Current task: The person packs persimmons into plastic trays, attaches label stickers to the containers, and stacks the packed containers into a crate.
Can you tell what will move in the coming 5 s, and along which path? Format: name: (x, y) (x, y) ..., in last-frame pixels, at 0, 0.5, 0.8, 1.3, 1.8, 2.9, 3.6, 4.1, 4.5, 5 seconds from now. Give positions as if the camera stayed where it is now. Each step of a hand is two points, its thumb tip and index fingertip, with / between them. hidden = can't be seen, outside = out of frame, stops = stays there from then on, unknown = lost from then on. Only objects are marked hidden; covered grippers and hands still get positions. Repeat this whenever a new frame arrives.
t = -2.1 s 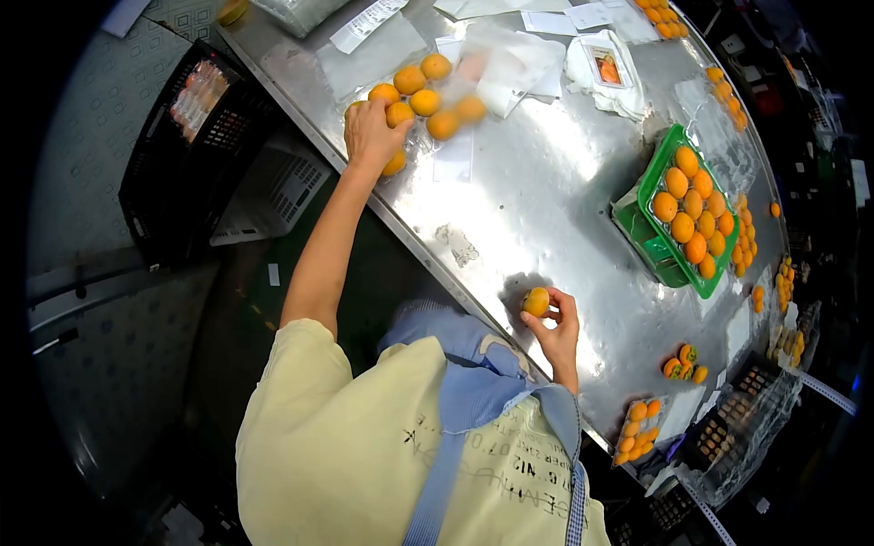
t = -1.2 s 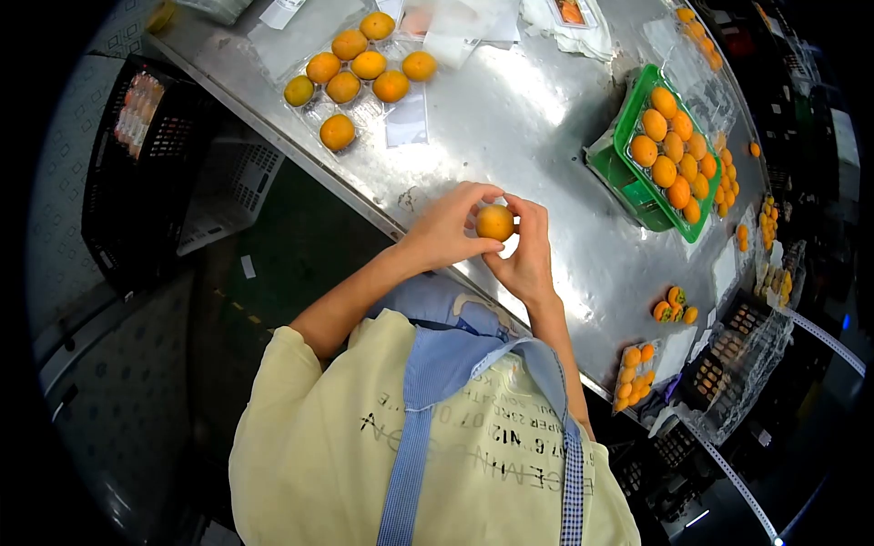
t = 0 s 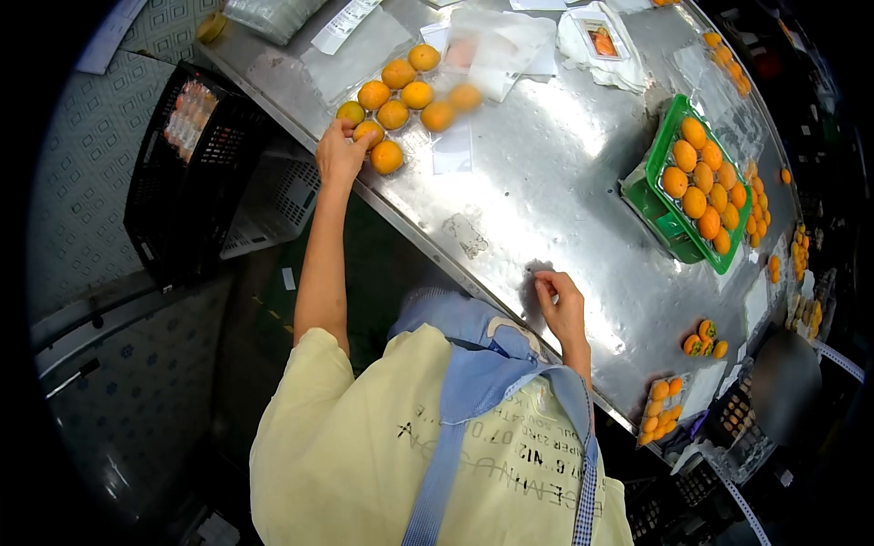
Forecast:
orange persimmon: (720, 349) (720, 349) (720, 349) (720, 349) (720, 349) (720, 350) (682, 340) (617, 294) (523, 183) (436, 63)
left hand: (374, 133)/(353, 126) (435, 135)/(431, 119) (567, 223)/(573, 209) (610, 278)/(612, 270) (609, 264)/(611, 255) (575, 277)/(576, 269) (663, 361)/(682, 331) (624, 303)/(626, 283) (531, 195)/(520, 171) (451, 70)/(425, 54)
right hand: (541, 285)/(542, 277) (562, 293)/(559, 286) (621, 351)/(621, 344) (659, 389)/(661, 384) (691, 384)/(702, 380) (720, 354)/(729, 357) (677, 354)/(705, 344) (627, 315)/(647, 298) (617, 304)/(622, 296) (619, 301)/(622, 296)

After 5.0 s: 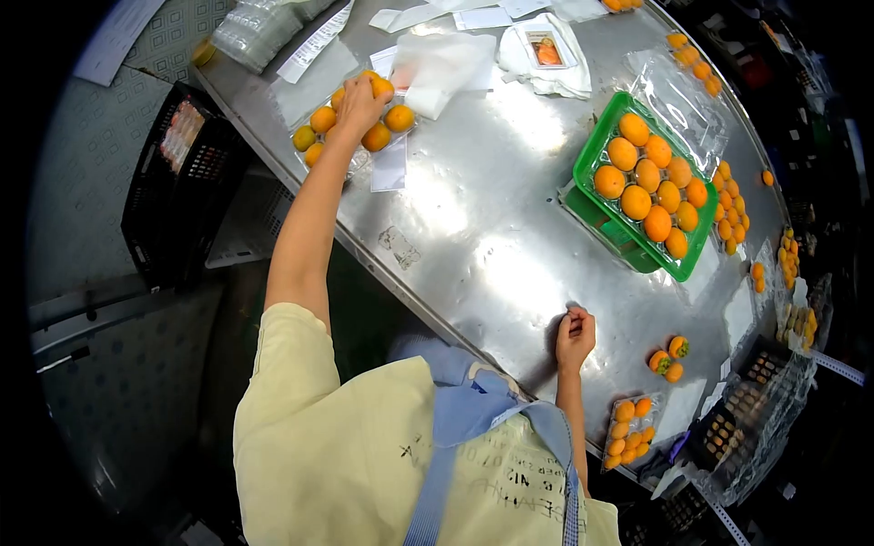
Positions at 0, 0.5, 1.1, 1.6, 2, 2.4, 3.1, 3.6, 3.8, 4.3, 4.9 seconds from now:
left hand: (391, 94)/(370, 80) (395, 100)/(374, 88) (503, 196)/(503, 192) (521, 291)/(502, 307) (501, 301)/(480, 315) (498, 304)/(480, 317) (493, 302)/(474, 316) (484, 265)/(473, 288) (504, 212)/(502, 241) (611, 127)/(597, 128) (601, 141)/(590, 123)
right hand: (569, 317)/(572, 311) (571, 315)/(573, 310) (590, 322)/(594, 317) (579, 350)/(577, 349) (570, 353)/(567, 353) (567, 353)/(565, 352) (705, 292)/(695, 280) (747, 160)/(729, 158) (752, 160)/(725, 151) (710, 216)/(712, 209) (704, 212)/(698, 206)

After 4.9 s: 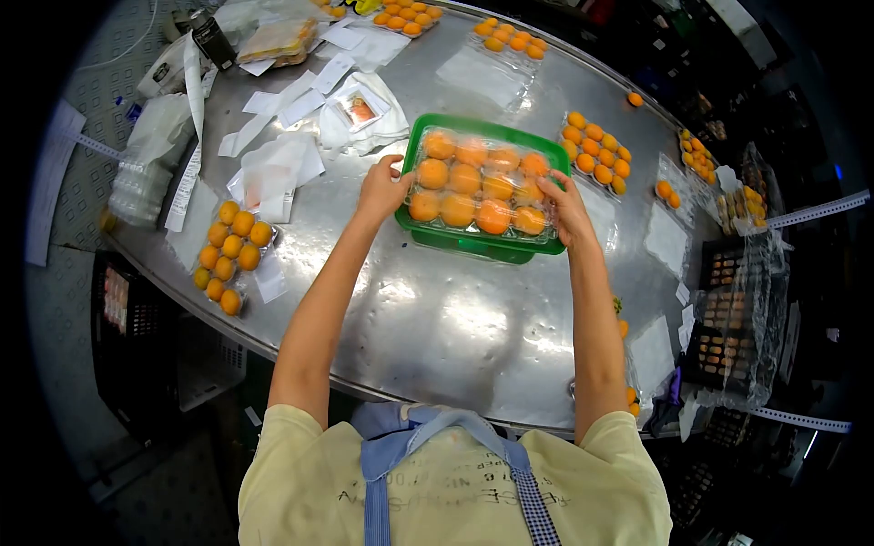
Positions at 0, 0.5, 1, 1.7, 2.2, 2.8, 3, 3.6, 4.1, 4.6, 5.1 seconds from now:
clear clamshell box of twelve persimmons: (481, 186) (473, 179) (451, 289) (421, 343) (414, 340) (394, 336) (398, 338) (432, 340) (446, 347) stops
thin white foam liner sheet: (687, 419) (687, 419) (687, 419) (687, 419) (687, 419) (696, 418) (698, 417) (587, 397) (456, 328) (448, 354) (446, 362)
left hand: (411, 174)/(399, 163) (402, 170)/(391, 168) (387, 289)/(382, 278) (412, 358)/(389, 324) (417, 342)/(417, 319) (412, 327)/(404, 307) (419, 329)/(411, 310) (422, 285)/(425, 279) (416, 255)/(434, 257) (431, 279)/(437, 267) (431, 283)/(437, 275)
right hand: (544, 177)/(543, 173) (539, 178)/(525, 175) (529, 295)/(523, 274) (495, 369)/(500, 347) (576, 359)/(577, 347) (680, 408)/(683, 410) (690, 412)/(690, 416) (618, 400)/(627, 381) (503, 344)/(495, 329) (455, 398)/(444, 391) (443, 382)/(438, 356)

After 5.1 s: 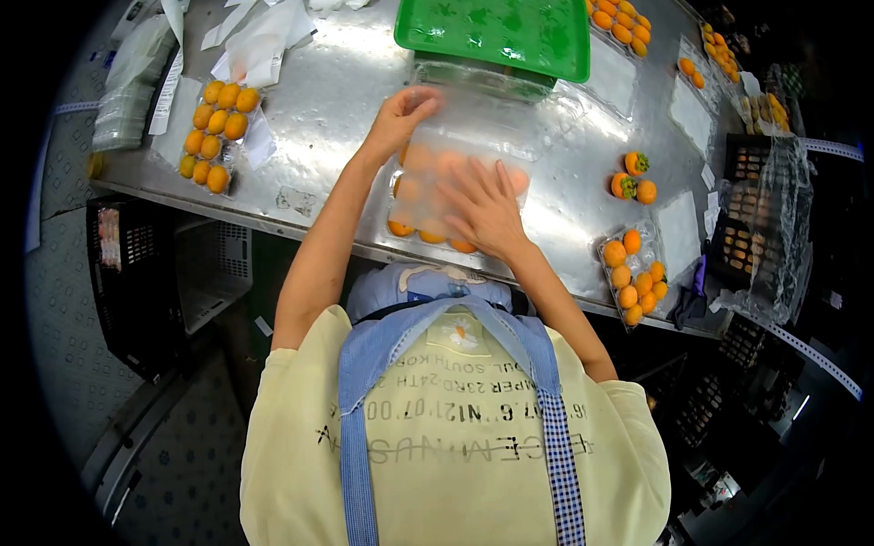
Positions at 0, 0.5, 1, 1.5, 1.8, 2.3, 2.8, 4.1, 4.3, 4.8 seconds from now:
clear clamshell box of twelve persimmons: (455, 201) (458, 200) (462, 200) (480, 170) stops
thin white foam liner sheet: (455, 194) (472, 169) stops
left hand: (433, 101)/(440, 96) (418, 135)/(426, 118) (381, 237)/(409, 210) (414, 207)/(397, 189) (433, 205)/(431, 205) (432, 203)/(435, 204) (431, 203)/(434, 205) (434, 205)/(436, 206) (439, 207)/(440, 207) (405, 202)/(403, 207)
right hand: (452, 219)/(444, 185) (509, 213)/(514, 187) (500, 246)/(505, 240) (513, 221)/(518, 213) (514, 216)/(520, 210) (513, 218)/(521, 209) (516, 228)/(514, 226) (502, 220)/(495, 221) (507, 217)/(501, 217) (530, 228)/(524, 228)

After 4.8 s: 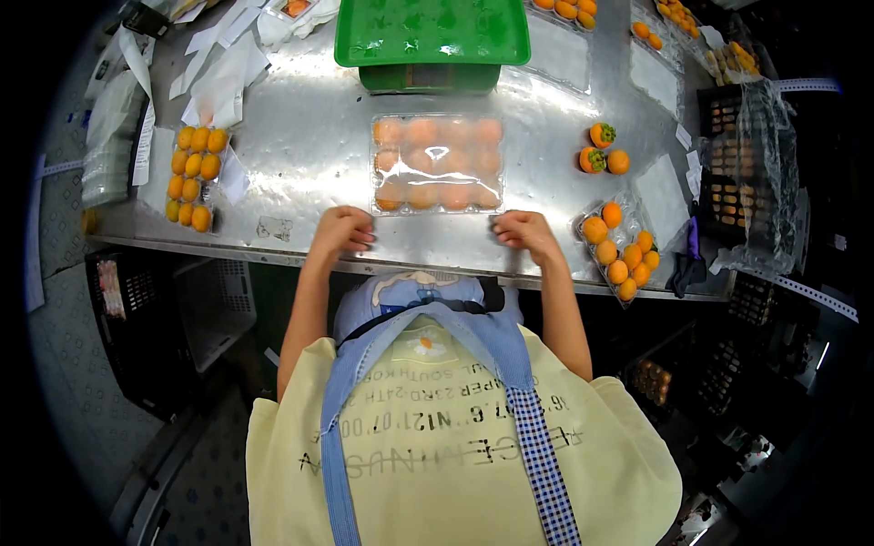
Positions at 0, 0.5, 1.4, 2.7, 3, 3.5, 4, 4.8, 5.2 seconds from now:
clear clamshell box of twelve persimmons: (437, 164) (433, 167) (431, 176) stops
label sticker with persimmon picture: hidden hidden hidden (221, 90) (221, 94) (176, 66) (340, 128) (403, 188) (402, 198)
left hand: (373, 211)/(373, 217) (374, 186)/(374, 193) (367, 194)/(366, 198) (232, 75)/(217, 81) (225, 83)/(207, 82) (158, 80)/(165, 80) (322, 96)/(327, 94) (377, 124)/(397, 143) (387, 149)/(395, 112)
right hand: (500, 217)/(495, 218) (500, 181)/(501, 189) (494, 195)/(493, 202) (514, 175)/(510, 182) (514, 174)/(510, 182) (525, 169)/(519, 173) (382, 111)/(386, 88) (404, 161)/(399, 139) (411, 171)/(419, 150)

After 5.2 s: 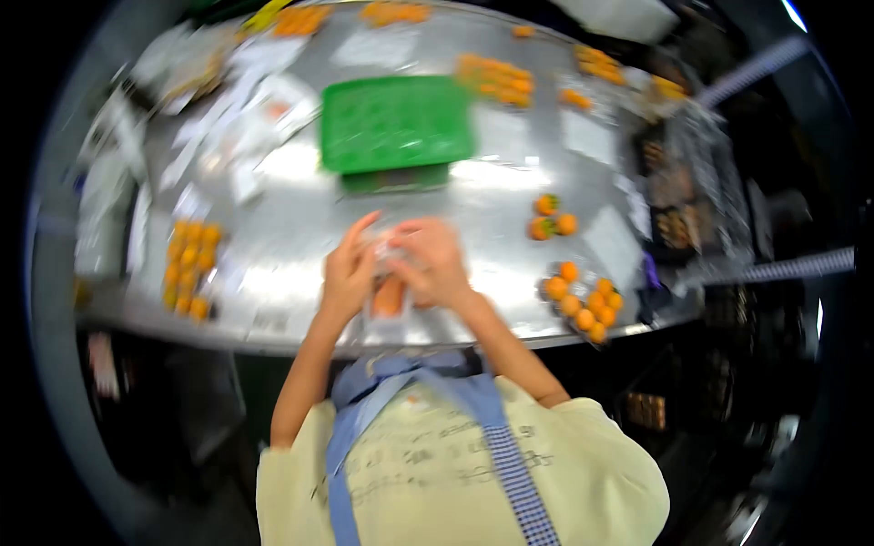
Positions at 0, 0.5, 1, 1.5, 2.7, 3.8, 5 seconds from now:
label sticker with persimmon picture: (389, 284) (402, 279) (398, 280) (399, 280) (398, 298) (393, 284) (375, 301)
left hand: (374, 246)/(376, 216) (389, 251)/(397, 226) (382, 251)/(389, 230) (380, 248)/(384, 230) (380, 259)/(387, 243) (369, 299)/(373, 297) (356, 300)/(360, 298)
right hand: (394, 262)/(399, 245) (406, 270)/(416, 263) (401, 272)/(410, 266) (403, 272)/(410, 267) (405, 280)/(407, 277) (423, 256)/(427, 252) (392, 293)/(392, 290)

